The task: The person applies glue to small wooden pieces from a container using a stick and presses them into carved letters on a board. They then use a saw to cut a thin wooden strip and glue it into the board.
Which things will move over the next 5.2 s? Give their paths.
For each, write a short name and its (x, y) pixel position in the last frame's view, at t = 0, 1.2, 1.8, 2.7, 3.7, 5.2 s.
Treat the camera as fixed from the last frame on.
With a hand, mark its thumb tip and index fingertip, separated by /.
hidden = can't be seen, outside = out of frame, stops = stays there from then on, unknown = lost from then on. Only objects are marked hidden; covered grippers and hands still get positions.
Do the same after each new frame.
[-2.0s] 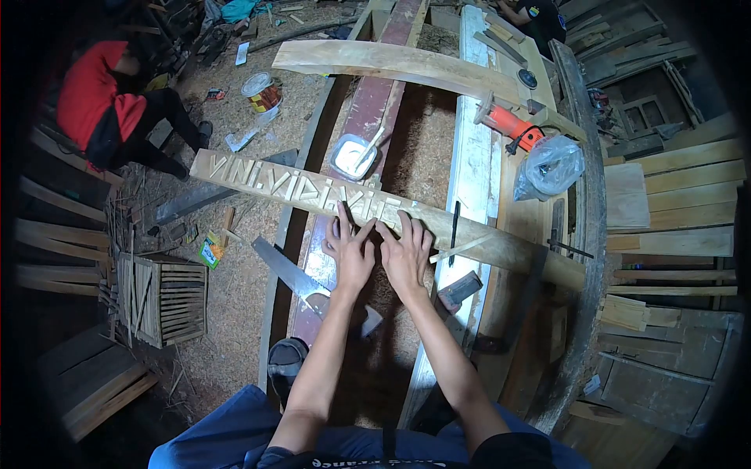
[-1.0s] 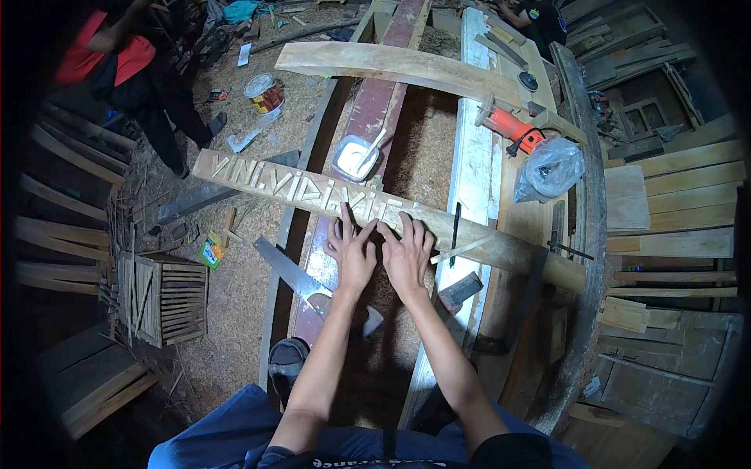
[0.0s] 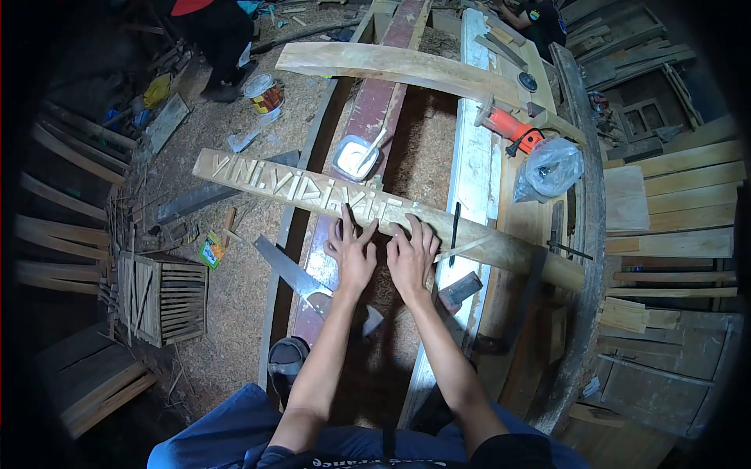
thin wooden strip: (461, 249) (461, 249) (461, 249) (461, 249) (480, 249) (380, 249)
left hand: (369, 246)/(376, 221) (371, 248)/(376, 224) (371, 246)/(373, 220) (401, 254)/(400, 249) (450, 254)/(448, 248) (352, 259)/(353, 252)
right hand: (393, 239)/(396, 223) (395, 242)/(397, 229) (397, 241)/(398, 229) (432, 252)/(436, 253) (466, 259)/(476, 247) (406, 234)/(411, 219)

